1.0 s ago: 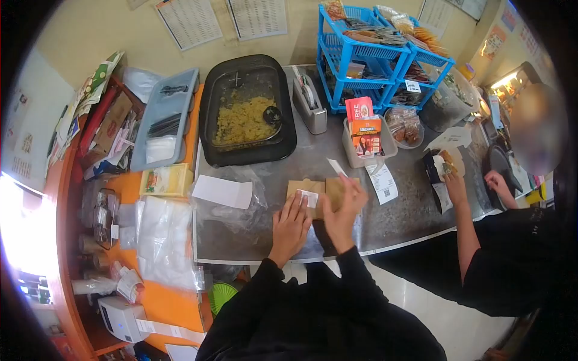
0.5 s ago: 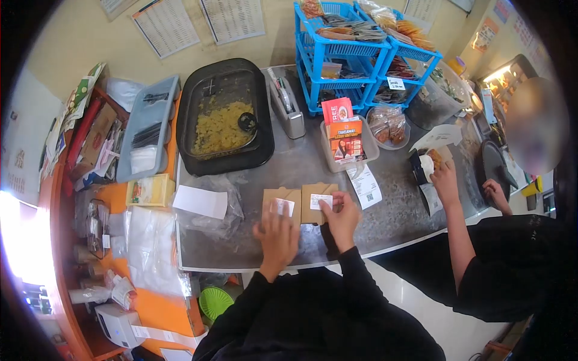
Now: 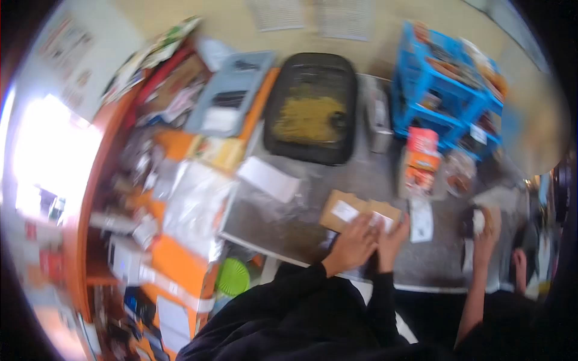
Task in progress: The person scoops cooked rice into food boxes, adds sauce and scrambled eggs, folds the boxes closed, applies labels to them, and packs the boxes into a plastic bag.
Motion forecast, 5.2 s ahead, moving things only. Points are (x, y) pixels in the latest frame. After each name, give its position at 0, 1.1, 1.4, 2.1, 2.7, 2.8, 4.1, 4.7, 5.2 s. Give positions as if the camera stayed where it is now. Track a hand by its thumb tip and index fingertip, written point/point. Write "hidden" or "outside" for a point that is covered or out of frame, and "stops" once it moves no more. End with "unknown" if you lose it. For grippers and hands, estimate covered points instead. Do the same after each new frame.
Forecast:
brown cardboard food box: (342, 211) (342, 211) (342, 211) (342, 211) (342, 211) (342, 211) (342, 211) (319, 221) (199, 234)
red promotional flyer with white back: (268, 179) (268, 179) (268, 179) (275, 176) (272, 189) (266, 176) (265, 202) (216, 222) (223, 219)
clear plastic bag: (275, 194) (275, 194) (275, 194) (259, 203) (267, 208) (273, 212) (266, 217) (214, 229) (221, 231)
left hand: (372, 243)/(375, 228) (213, 213)/(207, 209) (202, 207)/(199, 204) (235, 211)/(231, 199) (245, 208)/(246, 197) (247, 208)/(250, 199) (218, 211)/(214, 205) (182, 211)/(177, 211) (175, 219)/(183, 207)
right hand: (384, 218)/(404, 212) (217, 210)/(210, 201) (214, 204)/(208, 193) (284, 196)/(282, 182) (286, 205)/(280, 190) (284, 194)/(280, 180) (259, 225)/(253, 214) (319, 236)/(311, 198) (202, 248)/(193, 210)

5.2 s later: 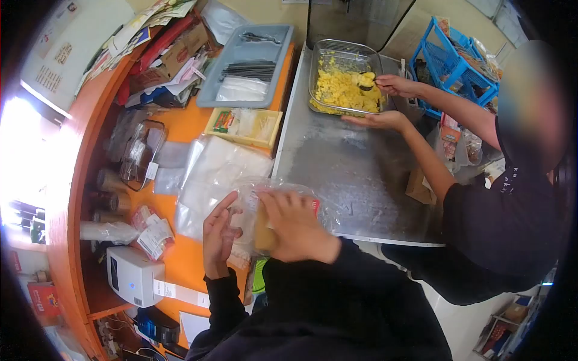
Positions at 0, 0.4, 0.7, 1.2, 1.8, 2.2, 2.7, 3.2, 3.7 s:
brown cardboard food box: (266, 226) (279, 206) (303, 200) (300, 186) (307, 184) (297, 184) (283, 175) (291, 180) (316, 189)
brown cardboard food box: (419, 186) (419, 186) (419, 186) (419, 186) (393, 203) (315, 195) (322, 205) (321, 202) (361, 208)
small white sticker label: (430, 183) (430, 183) (430, 183) (430, 183) (408, 201) (319, 196) (322, 205) (323, 203) (365, 209)
red promotional flyer with white back: (291, 200) (304, 200) (314, 200) (330, 199) (334, 198) hidden hidden hidden hidden
clear plastic bag: (284, 217) (270, 218) (298, 207) (319, 200) (320, 193) (314, 197) (312, 202) (323, 197) (340, 184)
left hand: (228, 211)/(231, 194) (234, 226)/(233, 194) (265, 213)/(265, 176) (277, 198)/(261, 166) (292, 191)/(303, 171) (285, 186)/(298, 170) (328, 218)/(322, 189) (315, 185)/(311, 168) (263, 159)/(259, 116)
right hand: (275, 243)/(264, 193) (281, 223)/(277, 193) (306, 219)/(307, 185) (362, 212)/(371, 173) (394, 234)/(405, 173) (309, 218)/(333, 176) (357, 256)/(356, 247) (384, 223)/(383, 215) (433, 169)/(427, 159)

